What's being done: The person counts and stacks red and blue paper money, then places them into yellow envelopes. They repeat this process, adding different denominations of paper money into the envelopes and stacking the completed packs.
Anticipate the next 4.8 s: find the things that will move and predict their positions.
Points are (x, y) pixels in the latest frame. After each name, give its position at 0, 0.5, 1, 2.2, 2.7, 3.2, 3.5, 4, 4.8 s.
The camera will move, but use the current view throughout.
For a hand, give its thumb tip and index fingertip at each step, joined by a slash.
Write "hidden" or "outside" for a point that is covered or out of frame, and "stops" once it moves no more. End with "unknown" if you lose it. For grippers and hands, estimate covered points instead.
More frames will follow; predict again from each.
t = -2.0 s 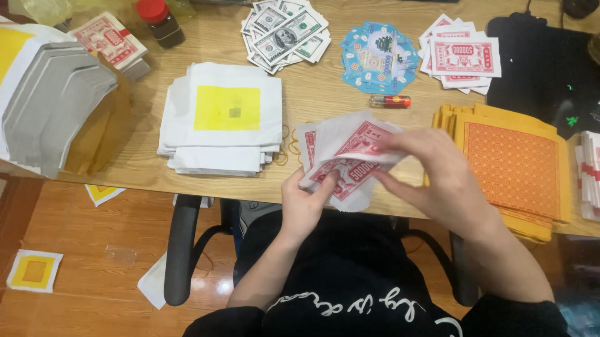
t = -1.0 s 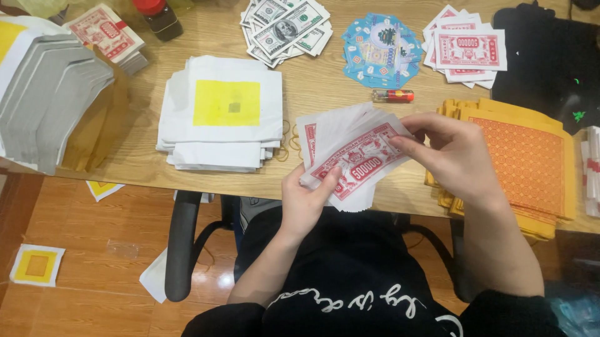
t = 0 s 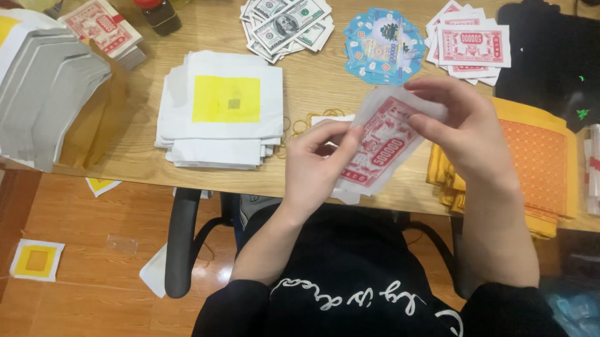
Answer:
stack of red paper money: (337, 159) (337, 159) (337, 159) (367, 147) (346, 151) (342, 148) (372, 150) (399, 127) (402, 149)
small bunch of red paper money: (386, 140) (395, 139) (369, 140) (478, 55) stops
left hand: (359, 132)/(360, 134) (361, 130)/(370, 133) (352, 129)/(353, 97) (362, 165)/(369, 158) (349, 174)/(353, 174) (349, 176)/(353, 174) (341, 155)/(301, 116) (377, 143)/(369, 146) (374, 140)/(374, 134)
right hand: (412, 117)/(410, 88) (412, 127)/(403, 113) (385, 119)/(390, 99) (520, 51)/(563, 34) (354, 128)/(356, 115) (352, 139)/(350, 128) (379, 133)/(367, 115) (386, 143)/(389, 125) (407, 152)/(403, 138)

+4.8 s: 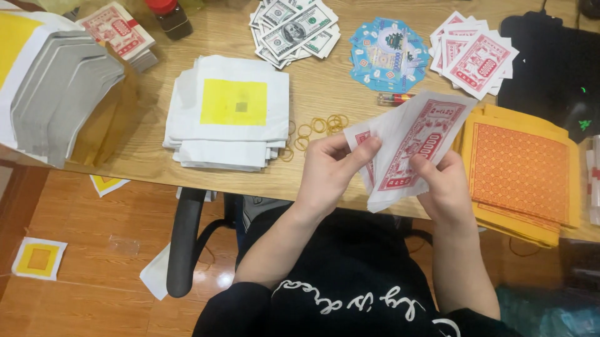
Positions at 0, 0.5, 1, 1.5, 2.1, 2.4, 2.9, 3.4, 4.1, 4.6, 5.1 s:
stack of red paper money: (408, 150) (407, 151) (408, 151) (412, 151) (424, 187) (414, 198) (387, 163) (347, 116) (403, 136) (414, 148) (412, 150)
small bunch of red paper money: hidden hidden hidden hidden hidden hidden hidden (510, 40) (487, 60) stops
left hand: (380, 142)/(380, 136) (383, 137)/(385, 138) (379, 144)/(375, 130) (376, 148)/(336, 109) (391, 192)/(393, 176) (400, 194)/(398, 175) (369, 155)/(372, 146) (339, 126)/(333, 118) (386, 142)/(378, 131) (369, 137)/(368, 125) (367, 135)/(368, 125)
right hand: (412, 156)/(408, 142) (414, 155)/(407, 142) (410, 157)/(406, 147) (411, 163)/(411, 140) (513, 186)/(422, 139) (417, 169)/(411, 133) (392, 141)/(392, 121) (541, 42)/(543, 47) (395, 150)/(399, 142) (398, 159)/(402, 148) (400, 163)/(402, 152)

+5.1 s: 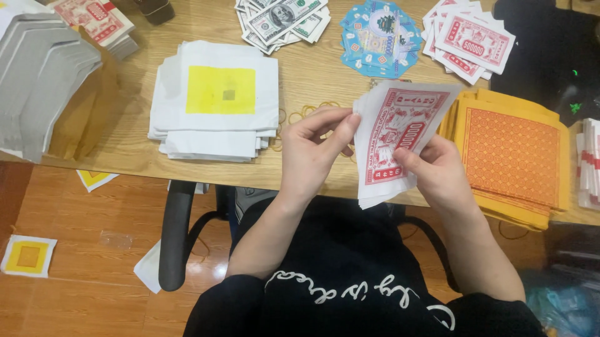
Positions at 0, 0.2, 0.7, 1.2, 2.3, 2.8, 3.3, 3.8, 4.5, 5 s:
stack of red paper money: (401, 136) (401, 139) (402, 140) (398, 144) (383, 150) (384, 155) (385, 159) (335, 106) (350, 104) (391, 138)
small bunch of red paper money: hidden hidden hidden hidden hidden hidden hidden (452, 63) (475, 45) (475, 45)
left hand: (356, 120)/(357, 110) (354, 121)/(356, 113) (355, 121)/(347, 97) (357, 121)/(358, 114) (369, 152)/(364, 153) (375, 160)/(380, 150) (374, 151)/(377, 144) (321, 115)/(322, 104) (341, 101)/(340, 97) (353, 124)/(353, 109)
right hand: (391, 150)/(392, 138) (391, 154)/(392, 141) (392, 156)/(393, 139) (388, 160)/(388, 144) (404, 158)/(398, 133) (386, 142)/(389, 112) (377, 126)/(382, 106) (511, 29)/(508, 17) (471, 16)/(453, 30) (398, 146)/(397, 133)

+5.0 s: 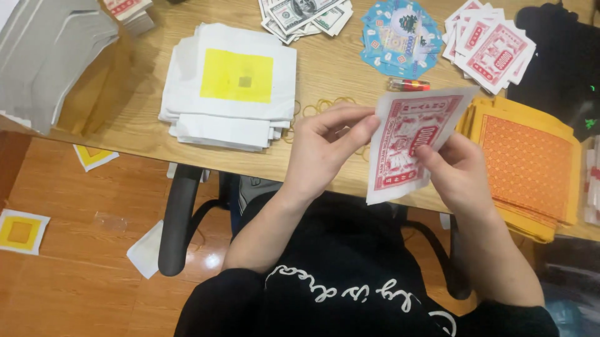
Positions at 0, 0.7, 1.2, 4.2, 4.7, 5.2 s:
stack of red paper money: (412, 140) (424, 149) (467, 140) hidden hidden outside
white paper sheets with yellow square: (236, 77) (236, 77) (236, 77) (246, 80) (247, 72) (417, 111)
yellow paper sheets with orange pattern: (523, 166) (523, 166) (523, 166) hidden hidden (551, 111)
left hand: (378, 123)/(379, 108) (391, 131)/(393, 119) (401, 139)/(405, 129) (240, 131)/(246, 105) (241, 91)/(249, 79) (386, 75)/(391, 66)
right hand: (415, 150)/(416, 137) (408, 148)/(402, 134) (416, 152)/(413, 140) unknown

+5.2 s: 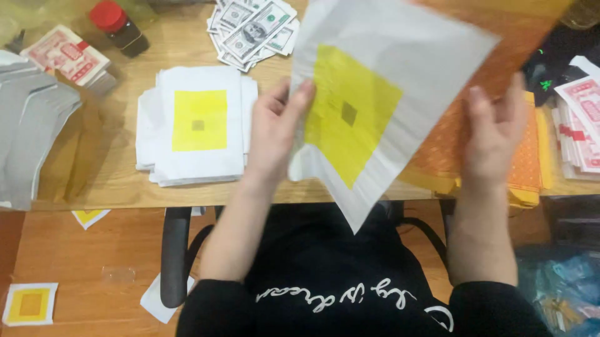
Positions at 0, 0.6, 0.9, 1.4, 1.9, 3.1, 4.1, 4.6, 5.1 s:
white paper sheets with yellow square: (352, 112) (349, 138) (330, 170) (346, 190) (346, 197) (368, 168) (381, 184) (407, 128) (384, 117)
yellow paper sheets with orange pattern: (478, 84) (392, 109) (373, 139) (369, 143) (366, 139) (386, 116) (418, 151) (401, 79) (387, 53)
left hand: (309, 88)/(315, 78) (322, 114)/(323, 117) (323, 138)/(319, 143) (325, 157)/(354, 130) (353, 179)/(359, 167) (340, 130)/(341, 127) (366, 169)/(365, 160) (325, 149)/(326, 127) (323, 130)/(325, 121)
right hand: (483, 93)/(518, 72) (416, 144)/(425, 121) (399, 145)/(414, 120) (391, 163)/(385, 141) (389, 160)/(384, 136) (407, 172)/(416, 158) (469, 216)/(456, 141) (463, 109)/(472, 114) (449, 122)/(433, 108)

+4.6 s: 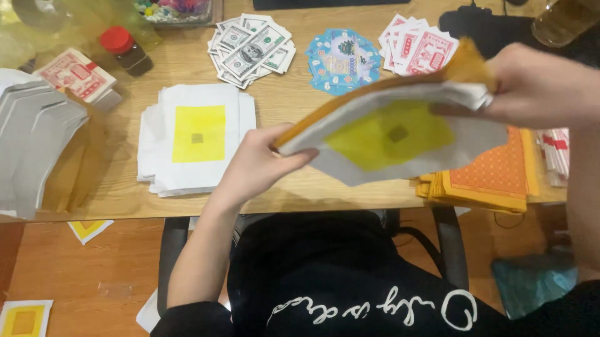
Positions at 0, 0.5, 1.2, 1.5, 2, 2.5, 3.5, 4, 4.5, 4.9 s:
white paper sheets with yellow square: (392, 134) (372, 125) (399, 218) (400, 215) (389, 179) (389, 171) (306, 168) (307, 170) (307, 167) (304, 166)
yellow paper sheets with orange pattern: (384, 89) (373, 66) (377, 193) (368, 201) (366, 167) (365, 164) (259, 155) stops
left hand: (315, 154)/(316, 134) (314, 137)/(316, 129) (349, 183)/(369, 176) (358, 202)/(372, 203) (378, 184)/(366, 156) (381, 173)/(371, 163) (273, 168)/(272, 155) (274, 170)/(277, 159) (274, 166)/(277, 156) (271, 164)/(274, 154)
right hand: (443, 116)/(453, 121) (433, 129)/(418, 116) (426, 151)/(402, 149) (416, 144)/(399, 143) (410, 122)/(378, 81) (361, 122)/(361, 112) (326, 65)/(345, 61) (331, 65)/(351, 59) (326, 52)/(351, 56) (333, 62)/(349, 56)

